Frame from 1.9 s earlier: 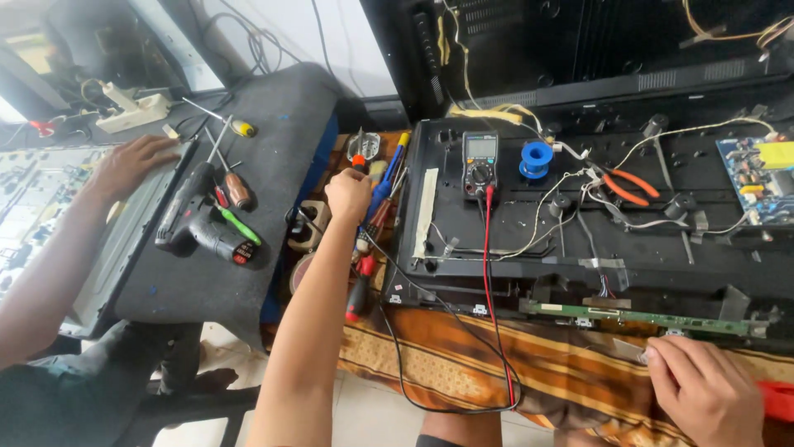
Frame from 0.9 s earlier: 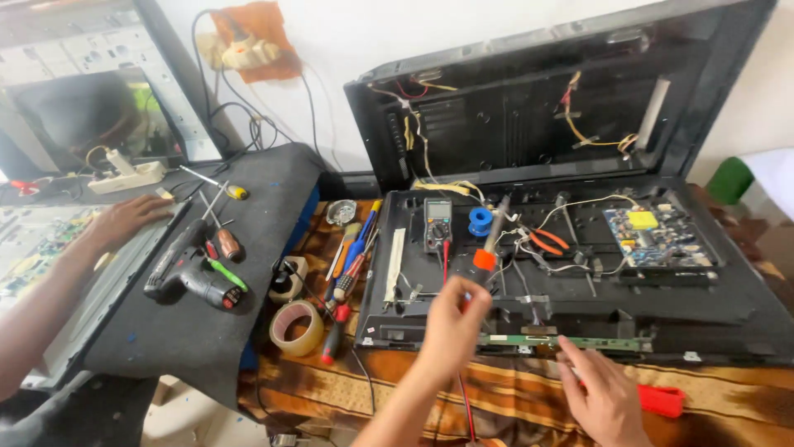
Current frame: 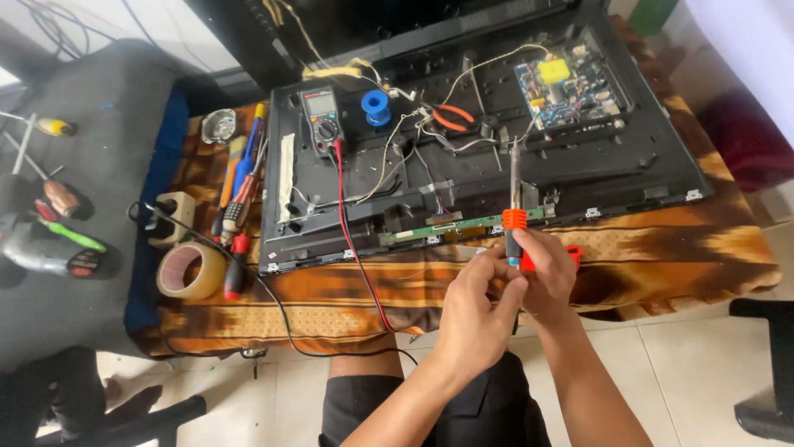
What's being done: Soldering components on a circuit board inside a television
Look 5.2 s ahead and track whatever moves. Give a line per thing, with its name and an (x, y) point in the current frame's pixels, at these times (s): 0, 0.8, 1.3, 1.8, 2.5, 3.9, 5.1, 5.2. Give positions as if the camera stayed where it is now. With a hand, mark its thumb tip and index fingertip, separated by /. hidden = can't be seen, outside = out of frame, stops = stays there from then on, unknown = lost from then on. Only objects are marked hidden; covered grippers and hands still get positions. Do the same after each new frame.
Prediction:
orange and black soldering iron: (515, 223) (569, 210) (565, 223) (554, 232) (550, 233) stops
left hand: (517, 281)/(515, 285) (457, 243)/(456, 243) (455, 242)/(454, 238) stops
right hand: (511, 251)/(521, 234) (597, 211)/(585, 209) (589, 221)/(578, 222) (572, 228)/(565, 227) (567, 229)/(559, 226) stops

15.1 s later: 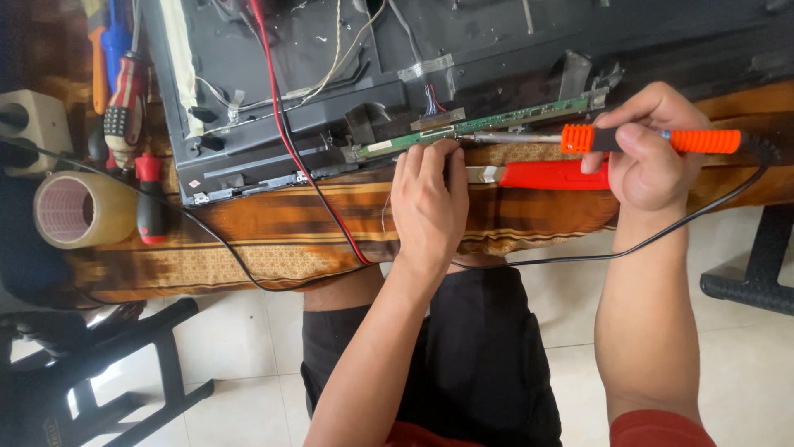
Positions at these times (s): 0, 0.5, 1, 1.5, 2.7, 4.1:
orange and black soldering iron: (592, 139) (590, 139) (596, 138) (635, 127) outside outside
red utility knife: (548, 175) (548, 175) (548, 175) (548, 175) hidden (577, 141)
left hand: (455, 152)/(452, 147) (454, 151)/(453, 148) (453, 150)/(452, 147) (452, 160)/(439, 145) outside (469, 165)/(461, 150)
right hand: (621, 135)/(604, 125) (619, 135)/(602, 125) (626, 134)/(610, 124) (690, 125)/(659, 125) (517, 122)/(543, 67) (564, 147)/(566, 117)

